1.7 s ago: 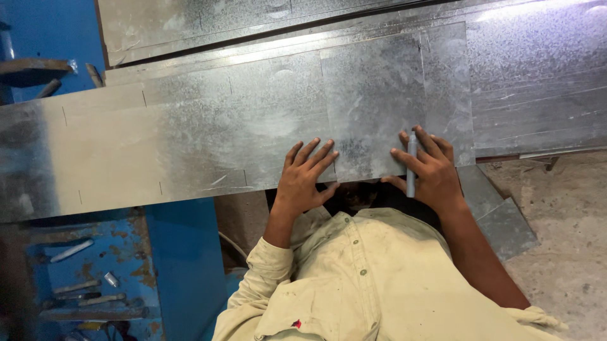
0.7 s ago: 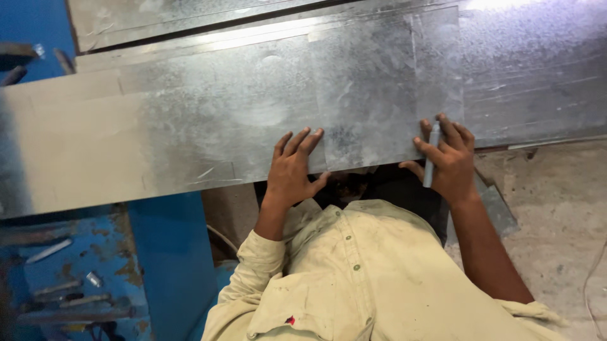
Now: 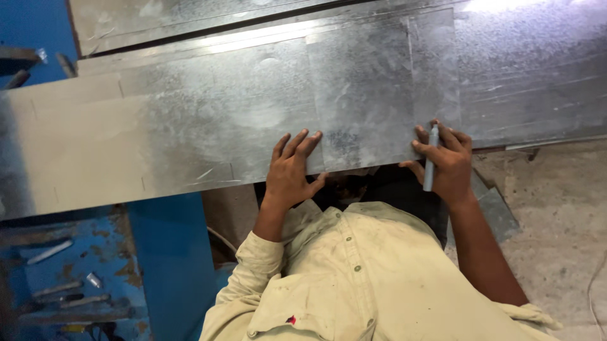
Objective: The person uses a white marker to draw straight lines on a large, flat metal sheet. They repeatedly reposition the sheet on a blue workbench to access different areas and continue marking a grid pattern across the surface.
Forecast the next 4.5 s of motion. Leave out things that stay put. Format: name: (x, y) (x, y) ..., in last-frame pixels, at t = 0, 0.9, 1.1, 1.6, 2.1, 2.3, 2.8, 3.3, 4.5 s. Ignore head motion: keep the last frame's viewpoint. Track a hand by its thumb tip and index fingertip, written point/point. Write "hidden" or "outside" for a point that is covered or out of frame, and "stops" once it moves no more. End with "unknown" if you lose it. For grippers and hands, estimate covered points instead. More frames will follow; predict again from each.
white marker pen: (432, 158) (430, 165) (433, 165) (436, 165) (434, 166) (436, 167) (435, 167) (443, 165) (435, 172)
left hand: (325, 172)/(317, 136) (324, 173)/(317, 151) (327, 177)/(311, 148) (329, 174)/(308, 148) (330, 175)/(311, 146) (329, 175)/(308, 147) (331, 174)/(306, 146) (328, 181)/(309, 146) (324, 173)/(306, 141)
right hand: (401, 161)/(416, 144) (403, 161)/(418, 148) (403, 166)/(419, 151) (406, 164)/(420, 151) (408, 165)/(419, 154) (408, 165)/(419, 155) (407, 165)/(420, 156) (416, 168)/(425, 153) (414, 166)/(420, 161)

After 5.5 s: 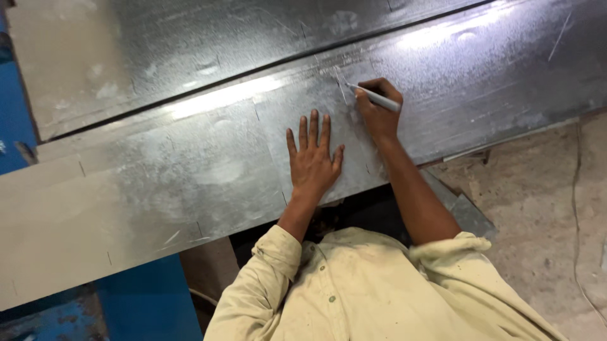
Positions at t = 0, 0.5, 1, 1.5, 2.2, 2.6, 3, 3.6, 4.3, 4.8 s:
white marker pen: (377, 98) (365, 88) (364, 80) (373, 88) (401, 186) (401, 191) (416, 176) (295, 212) (228, 214) (227, 249)
small rectangular metal plate: (314, 140) (312, 139) (314, 143) (315, 141) (316, 142) (316, 143) (315, 155) (241, 236) (190, 240) outside
right hand: (360, 88)/(363, 87) (348, 82)/(350, 80) (345, 78)/(349, 80) (355, 84)/(356, 86) (385, 171)/(387, 171) (385, 177)/(386, 178) (395, 159)/(400, 150) (278, 213)/(269, 203) (210, 223)/(212, 219) (214, 260)/(210, 260)

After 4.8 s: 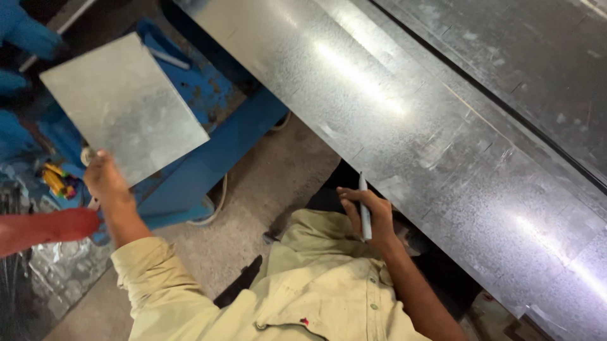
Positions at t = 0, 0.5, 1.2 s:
white marker pen: (365, 207) (374, 211) (380, 225)
small rectangular metal plate: (125, 109) (131, 128) (131, 128)
left hand: (103, 147)/(115, 158) (90, 153)/(69, 149) (220, 133)/(202, 129)
right hand: (347, 198)/(347, 194) (353, 200)/(354, 197) (359, 215)/(359, 209)

